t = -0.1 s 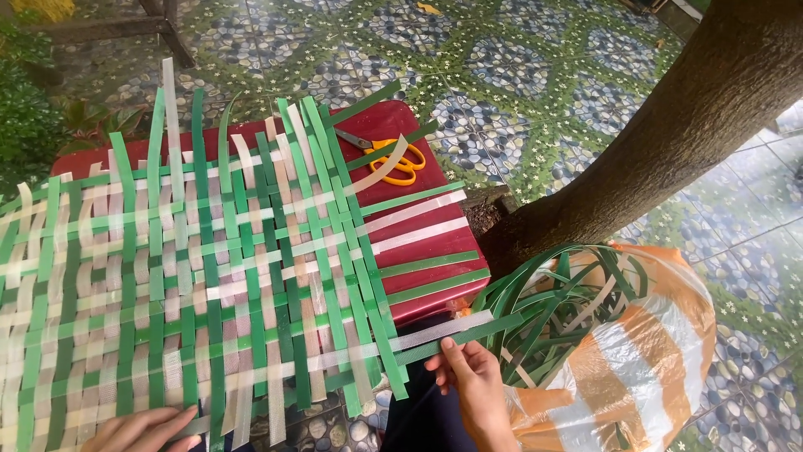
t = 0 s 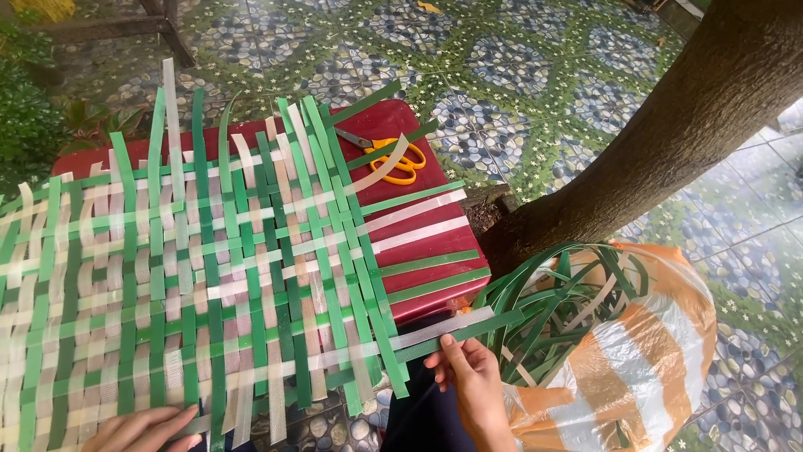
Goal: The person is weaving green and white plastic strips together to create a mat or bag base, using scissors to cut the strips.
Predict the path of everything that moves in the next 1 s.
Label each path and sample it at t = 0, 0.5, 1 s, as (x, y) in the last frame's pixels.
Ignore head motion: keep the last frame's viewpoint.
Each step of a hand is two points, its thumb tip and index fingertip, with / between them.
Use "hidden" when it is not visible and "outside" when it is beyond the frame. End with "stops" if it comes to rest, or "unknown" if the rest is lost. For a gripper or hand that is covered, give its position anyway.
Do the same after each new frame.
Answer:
left hand: (193, 438)/(195, 409) (200, 441)/(196, 398) (192, 425)/(204, 386)
right hand: (445, 338)/(445, 356) (428, 346)/(423, 361) (395, 363)/(399, 377)

